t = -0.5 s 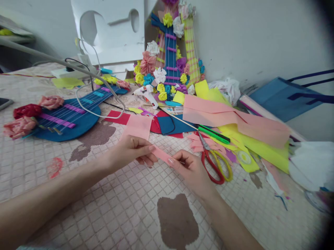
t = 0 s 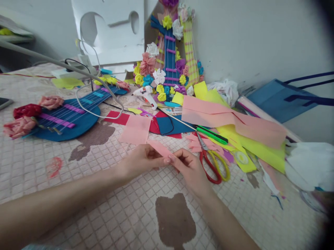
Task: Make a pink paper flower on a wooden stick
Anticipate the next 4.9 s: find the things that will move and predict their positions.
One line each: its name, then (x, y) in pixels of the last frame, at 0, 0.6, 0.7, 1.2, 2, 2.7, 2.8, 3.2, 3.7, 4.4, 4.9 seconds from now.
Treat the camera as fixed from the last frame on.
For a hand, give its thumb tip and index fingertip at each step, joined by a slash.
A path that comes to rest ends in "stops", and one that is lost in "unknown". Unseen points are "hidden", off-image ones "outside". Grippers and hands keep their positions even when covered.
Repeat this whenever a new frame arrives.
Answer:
folded pink paper strip: (162, 150) (165, 152) (164, 154) (165, 154) (163, 154) (174, 155) (174, 155) (170, 156) (199, 140) (204, 141) hidden
scissors with red and yellow handles: (209, 158) (209, 158) (209, 158) (209, 158) (209, 158) (209, 158) (209, 158) (209, 158) (208, 158) (226, 156) (207, 158)
left hand: (171, 160)/(168, 161) (158, 143)/(157, 148) (159, 145)/(160, 143) (162, 152)/(158, 155) (157, 142)/(157, 141) (164, 150)/(164, 153) (162, 149)/(163, 152) (165, 151)/(161, 155) (195, 135)/(192, 140) (195, 143)/(195, 143) (190, 143)/(192, 141)
right hand: (171, 156)/(172, 164) (171, 157)/(174, 164) (170, 158)/(173, 165) (168, 159)/(170, 169) (175, 157)/(175, 164) (177, 158)/(178, 162) (176, 159)/(178, 163) (179, 156)/(177, 160) (209, 161)/(215, 157) (223, 159)/(234, 157) (208, 161)/(214, 159)

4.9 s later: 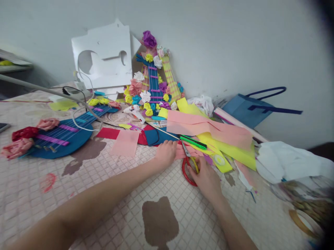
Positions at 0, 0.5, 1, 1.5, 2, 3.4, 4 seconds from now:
pink paper square: (126, 143) (126, 143) (126, 143) (127, 142) (135, 152) (152, 162) (151, 161)
left hand: (174, 151)/(176, 149) (117, 158)/(120, 157) (114, 156)/(119, 150) (120, 155)/(122, 154) (126, 164)/(129, 165) (142, 169)/(141, 169) (142, 168)/(143, 169)
right hand: (190, 166)/(195, 163) (153, 161)/(149, 158) (134, 152)/(131, 155) (132, 154)/(130, 156) (143, 171)/(141, 162) (156, 172)/(157, 175) (156, 173)/(155, 174)

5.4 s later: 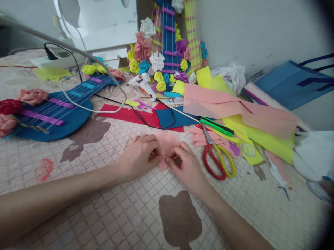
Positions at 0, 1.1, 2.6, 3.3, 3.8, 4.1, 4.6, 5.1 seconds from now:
left hand: (157, 156)/(158, 157) (157, 156)/(158, 156) (158, 163)/(159, 159) (157, 159)/(159, 156) (154, 147)/(156, 148) (164, 164)/(166, 166) (160, 165)/(164, 162) (159, 160)/(159, 159)
right hand: (170, 158)/(171, 162) (171, 158)/(170, 161) (168, 166)/(167, 160) (162, 166)/(168, 161) (161, 166)/(167, 161) (168, 170)/(170, 157) (182, 155)/(179, 152) (176, 156)/(177, 149)

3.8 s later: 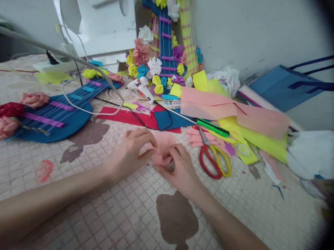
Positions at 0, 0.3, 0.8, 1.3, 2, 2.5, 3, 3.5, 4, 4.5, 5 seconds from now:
left hand: (152, 147)/(154, 148) (162, 164)/(164, 165) (157, 165)/(162, 162) (157, 160)/(157, 159) (156, 156)/(158, 156) (156, 155)/(158, 155) (157, 156)/(157, 156) (156, 155)/(157, 157) (157, 156)/(157, 155) (148, 146)/(152, 147) (164, 170)/(161, 162)
right hand: (159, 166)/(165, 161) (166, 170)/(167, 157) (179, 155)/(176, 152) (173, 156)/(175, 149) (169, 157)/(169, 159) (168, 157)/(168, 159) (169, 158)/(165, 158) (164, 169)/(165, 160) (161, 166)/(165, 159) (160, 165)/(165, 159) (164, 167)/(165, 160)

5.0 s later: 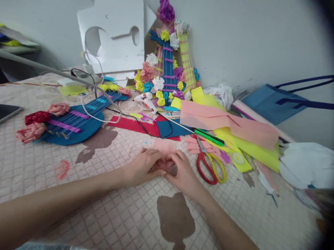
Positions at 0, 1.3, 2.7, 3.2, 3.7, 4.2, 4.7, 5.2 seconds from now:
pink paper square: (164, 149) (165, 155) (165, 152) (165, 151) (165, 152) (163, 153) (160, 154) (158, 155)
left hand: (164, 173)/(162, 166) (155, 154)/(159, 154) (157, 160)/(158, 160) (157, 159)/(158, 160) (156, 161)/(158, 160) (152, 145)/(150, 144) (149, 146)/(150, 145) (149, 148)/(150, 145)
right hand: (165, 171)/(166, 164) (179, 156)/(178, 154) (169, 162)/(168, 161) (168, 164)/(167, 162) (162, 170)/(166, 161) (173, 155)/(173, 154) (167, 143)/(165, 142) (167, 145)/(166, 143)

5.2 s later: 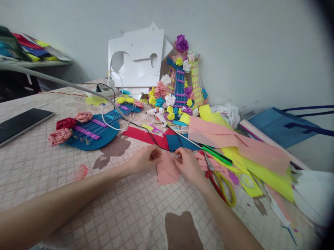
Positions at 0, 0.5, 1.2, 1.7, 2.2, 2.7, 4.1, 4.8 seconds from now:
pink paper square: (168, 169) (167, 171) (169, 175) (170, 171) (169, 170) (174, 172) (170, 172) (170, 174)
left hand: (160, 161)/(161, 158) (163, 164)/(164, 155) (168, 164)/(164, 167) (164, 165)/(159, 165) (159, 156)/(159, 148) (168, 178)/(167, 184) (159, 177)/(161, 178) (164, 178)/(164, 181)
right hand: (176, 159)/(175, 157) (176, 161)/(176, 159) (182, 172)/(177, 172) (189, 176)/(179, 167) (184, 176)/(180, 175) (182, 186)/(177, 180) (178, 186)/(176, 187) (178, 183)/(177, 186)

